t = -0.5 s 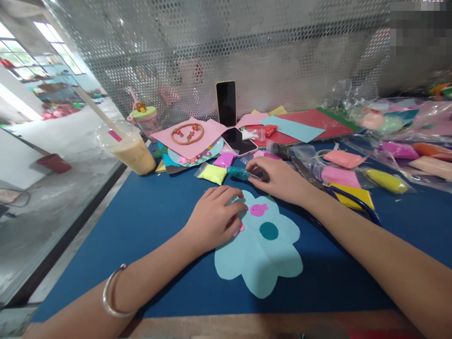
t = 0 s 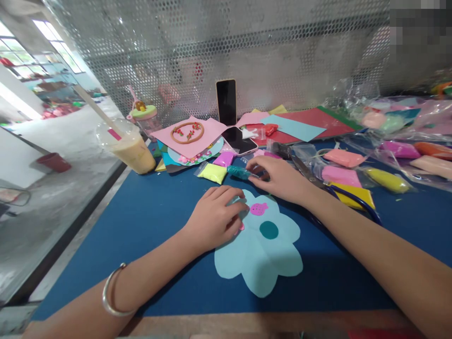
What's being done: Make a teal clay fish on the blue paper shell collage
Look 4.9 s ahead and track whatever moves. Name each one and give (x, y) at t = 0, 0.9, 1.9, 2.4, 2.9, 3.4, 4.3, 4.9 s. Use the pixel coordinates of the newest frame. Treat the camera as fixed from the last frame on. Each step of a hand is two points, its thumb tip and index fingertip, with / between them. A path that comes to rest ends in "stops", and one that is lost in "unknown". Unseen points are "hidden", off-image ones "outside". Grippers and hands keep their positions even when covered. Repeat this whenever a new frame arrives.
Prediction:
bag of teal clay: (239, 172) (240, 171) (255, 166) (253, 160) (247, 157) (246, 155) (257, 168) (262, 166)
left hand: (237, 214)/(249, 211) (238, 213)/(248, 211) (259, 170)/(254, 166) (247, 172)/(250, 176) (236, 163)/(239, 159) (235, 159)/(239, 152) (247, 165)/(251, 163) (233, 134)/(234, 135)
right hand: (251, 178)/(247, 172) (254, 175)/(254, 171) (252, 168)/(255, 172) (249, 170)/(258, 175) (246, 166)/(253, 173) (245, 167)/(251, 158) (246, 176)/(247, 169) (250, 169)/(256, 160)

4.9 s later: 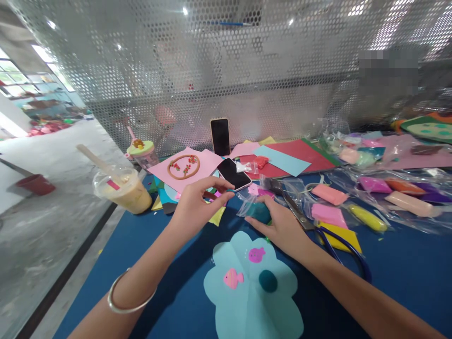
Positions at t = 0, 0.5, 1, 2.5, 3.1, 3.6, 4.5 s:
left hand: (233, 192)/(233, 191) (226, 213)/(238, 212) (231, 207)/(236, 205) (242, 206)/(244, 205) (243, 209)/(248, 206) (251, 217)/(254, 213) (230, 192)/(229, 191)
right hand: (249, 216)/(254, 203) (252, 214)/(252, 192) (251, 214)/(252, 195) (250, 215)/(252, 198) (249, 218)/(250, 201) (250, 221)/(248, 205) (250, 217)/(250, 201)

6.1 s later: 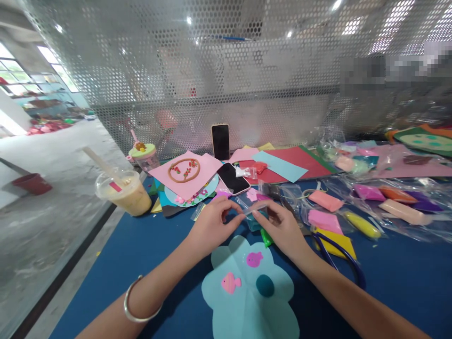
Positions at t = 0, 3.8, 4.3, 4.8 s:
bag of teal clay: (254, 218) (323, 210) stops
small piece of teal clay: (240, 213) (250, 252) (250, 265) (247, 262)
left hand: (244, 217)/(242, 218) (247, 254)/(254, 252) (246, 264)/(249, 260) (243, 265)/(254, 255)

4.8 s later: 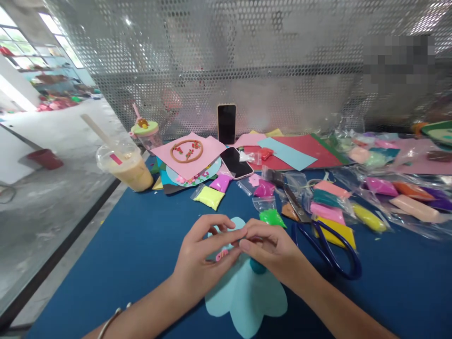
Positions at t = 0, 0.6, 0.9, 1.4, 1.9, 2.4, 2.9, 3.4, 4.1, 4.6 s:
small piece of teal clay: (241, 239) (239, 236) (237, 234) (237, 231) (241, 232) (235, 229) hidden hidden (235, 232) (231, 231)
left hand: (237, 242)/(248, 232) (235, 239)/(242, 227) (233, 235)/(239, 231) (230, 236)/(240, 223) (238, 240)/(245, 220) (228, 231)/(236, 222) (226, 238)/(242, 221) (223, 233)/(241, 224) (235, 236)/(240, 229) (231, 232)/(235, 228)
right hand: (237, 243)/(236, 259) (239, 238)/(236, 257) (241, 237)/(233, 240) (244, 241)/(234, 258) (240, 237)/(239, 242) (247, 247)/(239, 258) (257, 233)/(248, 246) (255, 232)/(244, 245) (244, 237)/(233, 238) (245, 241)/(228, 234)

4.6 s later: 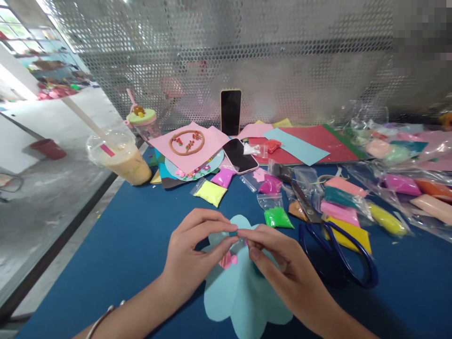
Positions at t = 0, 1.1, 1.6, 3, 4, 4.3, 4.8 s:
small piece of teal clay: (234, 234) (243, 237) (244, 238) (248, 233) (245, 243) stops
left hand: (234, 235)/(238, 232) (237, 238)/(243, 237) (237, 242)/(250, 230) (234, 248)/(251, 230) (240, 243)/(249, 236) (240, 245)/(246, 238) (243, 247)/(250, 238)
right hand: (249, 247)/(230, 236) (246, 238)/(237, 251) (243, 245)/(235, 246) (247, 240)/(249, 243) (253, 234)/(244, 243) (268, 218)/(260, 223) (247, 244)/(247, 251)

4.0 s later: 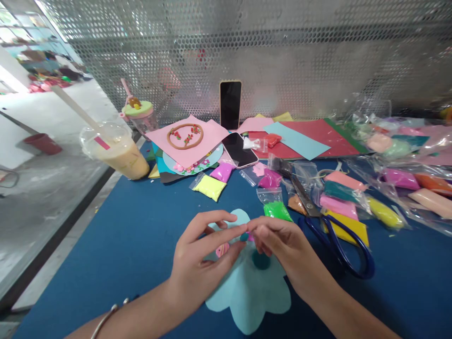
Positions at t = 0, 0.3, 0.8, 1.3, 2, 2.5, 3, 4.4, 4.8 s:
small piece of teal clay: (244, 236) (244, 237) (246, 239) (255, 226) (250, 229) (244, 241) (244, 242) (251, 223) (282, 257)
left hand: (239, 237)/(249, 229) (239, 239)/(245, 232) (242, 240)/(250, 232) (248, 269)/(260, 226) (235, 250)/(254, 219) (235, 242)/(250, 237) (237, 239)/(250, 239) (230, 226)/(236, 224) (238, 241)/(249, 244)
right hand: (252, 228)/(243, 237) (268, 212)/(259, 217) (247, 238)/(247, 244) (251, 227)/(253, 230) (251, 228)/(248, 233) (245, 241)/(243, 245) (242, 251)/(241, 246) (252, 227)/(245, 225) (289, 244)/(279, 238)

